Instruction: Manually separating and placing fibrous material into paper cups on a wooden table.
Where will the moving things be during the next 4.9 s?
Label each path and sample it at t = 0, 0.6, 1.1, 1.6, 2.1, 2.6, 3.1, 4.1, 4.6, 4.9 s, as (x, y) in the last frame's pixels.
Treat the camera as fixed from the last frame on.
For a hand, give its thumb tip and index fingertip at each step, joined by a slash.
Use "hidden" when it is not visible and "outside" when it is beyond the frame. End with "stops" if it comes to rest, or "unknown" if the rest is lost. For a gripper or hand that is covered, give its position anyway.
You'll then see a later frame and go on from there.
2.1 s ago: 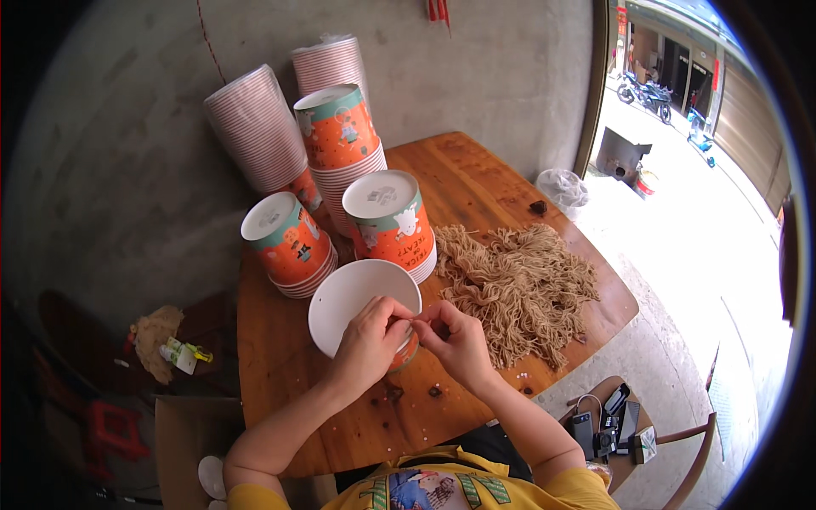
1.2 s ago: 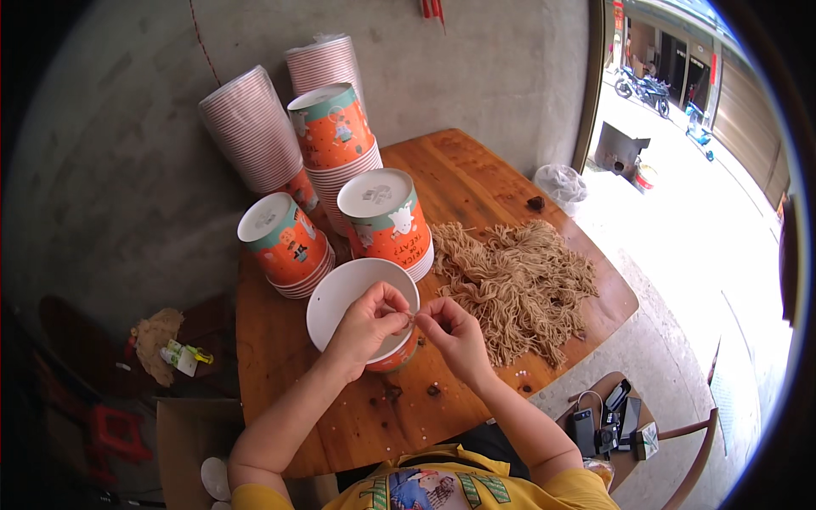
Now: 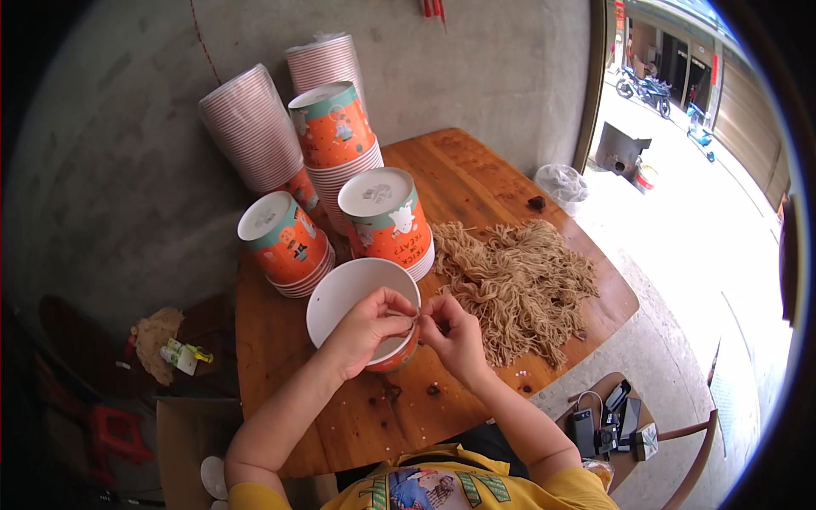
orange printed paper cup: (363, 312) (363, 312) (363, 312) (363, 312) (363, 312) (363, 312) (358, 312) (351, 328) (354, 320) (346, 326)
tan twine strand: (420, 316) (424, 312) (427, 312) (430, 317) (430, 320) (419, 323) (424, 308) (352, 334) (354, 316) (385, 298)
left hand: (408, 319)/(407, 307) (417, 316)/(413, 312) (419, 316)/(414, 311) (414, 313)/(413, 309) (411, 312)/(411, 310) (409, 312)/(406, 310) (392, 351)/(384, 342) (336, 362)/(330, 360) (322, 362)/(323, 358) (294, 339)/(294, 339)
right hand: (420, 320)/(424, 315) (428, 309)/(428, 308) (434, 306)/(435, 304) (437, 318)/(438, 317) (440, 320)/(440, 320) (423, 331)/(432, 317) (434, 322)/(437, 316) (359, 319)/(372, 313) (369, 295)/(369, 297) (510, 257)/(499, 249)

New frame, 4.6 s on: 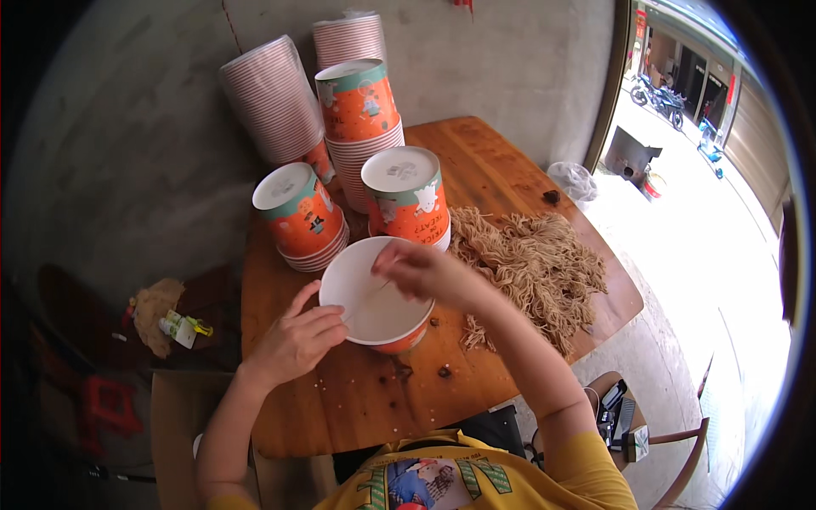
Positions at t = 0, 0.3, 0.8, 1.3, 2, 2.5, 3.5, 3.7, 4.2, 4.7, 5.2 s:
orange printed paper cup: (377, 295) (365, 301) (355, 302) (374, 298) (369, 295) (373, 290) (373, 297) (373, 297) (372, 290) (361, 287) (361, 287)
tan twine strand: (375, 291) (407, 275) (408, 280) (406, 281) (408, 283) (408, 284) (367, 297) (367, 297) (383, 295) (388, 293) (396, 278)
left hand: (337, 337)/(339, 333) (309, 312)/(309, 313) (302, 300)/(307, 300) (414, 334)/(427, 321) (396, 334)/(389, 315) (361, 319)/(376, 293) (364, 341)/(377, 313) (369, 324)/(377, 312) (367, 295)/(368, 300) (390, 292)/(393, 295) (397, 293)/(406, 297)
right hand: (392, 271)/(391, 272) (533, 244)/(524, 235) (513, 271)/(506, 268) (425, 339)/(423, 328) (421, 321)/(426, 321) (396, 326)/(400, 322) (388, 328)/(394, 324) (388, 327)/(394, 322) (405, 332)/(410, 323) (404, 307)/(406, 300) (399, 284)/(404, 284)

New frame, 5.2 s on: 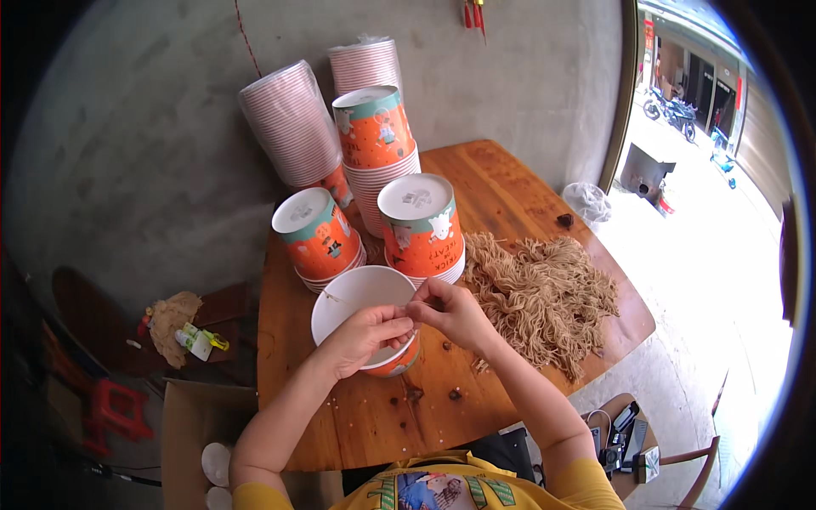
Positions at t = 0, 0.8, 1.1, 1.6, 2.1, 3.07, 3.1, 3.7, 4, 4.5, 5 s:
tan twine strand: (408, 303) (410, 320) (415, 317) (413, 306) (420, 315) (428, 310) stops
left hand: (409, 318)/(418, 322) (405, 321)/(408, 313) (412, 327)/(407, 316) (404, 322)/(401, 310) (411, 326)/(414, 303) (416, 326)/(414, 321) (416, 326)/(414, 320) (418, 326)/(417, 321) (419, 325)/(417, 319) (423, 324)/(415, 306) (425, 324)/(418, 306)
right hand: (410, 309)/(415, 309) (415, 324)/(422, 325) (420, 319)/(421, 318) (418, 326)/(423, 319) (421, 324)/(426, 324) (429, 333)/(436, 327) (429, 333)/(436, 327) (432, 331)/(437, 328) (431, 331)/(438, 328) (435, 326)/(441, 324) (435, 330)/(438, 321)

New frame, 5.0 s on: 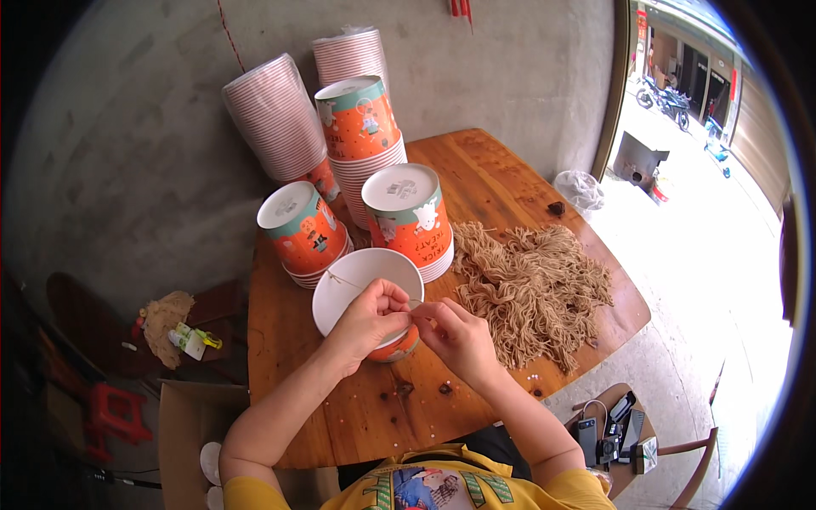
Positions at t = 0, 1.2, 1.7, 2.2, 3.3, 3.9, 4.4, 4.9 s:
orange printed paper cup: (369, 303) (369, 303) (385, 300) (384, 313) (273, 176) (302, 221) stops
orange printed paper cup: (407, 215) (407, 215) (407, 215) (407, 215) (407, 215) (407, 215) (397, 214) (403, 193)
tan twine strand: (412, 303) (413, 315) (386, 304) (382, 285) hidden hidden hidden hidden
left hand: (412, 317)/(404, 299) (403, 320)/(406, 309) (399, 336)/(396, 329) (386, 354)/(376, 357) (205, 178)/(232, 168) (294, 247)/(264, 217) (374, 263)/(360, 245) (387, 252)/(373, 233)
right hand: (422, 323)/(425, 314) (423, 331)/(429, 319) (418, 335)/(414, 322) (417, 356)/(410, 344) (304, 173)/(317, 146) (341, 206)/(351, 163) (374, 208)/(388, 183) (385, 191)/(397, 161)

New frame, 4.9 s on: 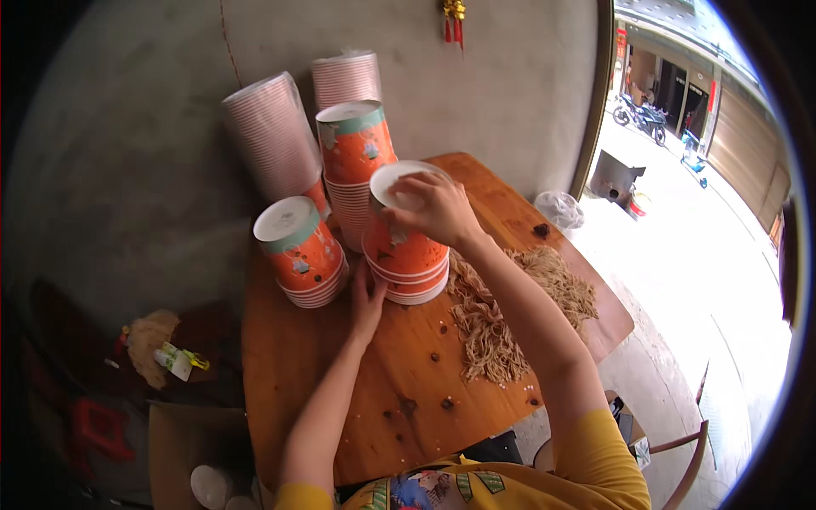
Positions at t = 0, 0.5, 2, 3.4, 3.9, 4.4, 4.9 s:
orange printed paper cup: (407, 219) (406, 175) (365, 332) (379, 333) (365, 332) stops
tan twine strand: hidden hidden hidden (492, 389) (482, 382) (478, 379) (475, 376)
left hand: (385, 275)/(370, 256) (353, 255)/(355, 242) (404, 369)/(400, 350) (412, 403)/(416, 401) (390, 362)/(391, 339) (389, 361)/(392, 340) (388, 344)/(391, 347)
right hand: (390, 217)/(400, 188) (408, 199)/(417, 152) (476, 293)/(480, 288) (426, 398)/(420, 398) (412, 352)/(415, 351) (403, 351)/(409, 349) (400, 348)/(407, 347)

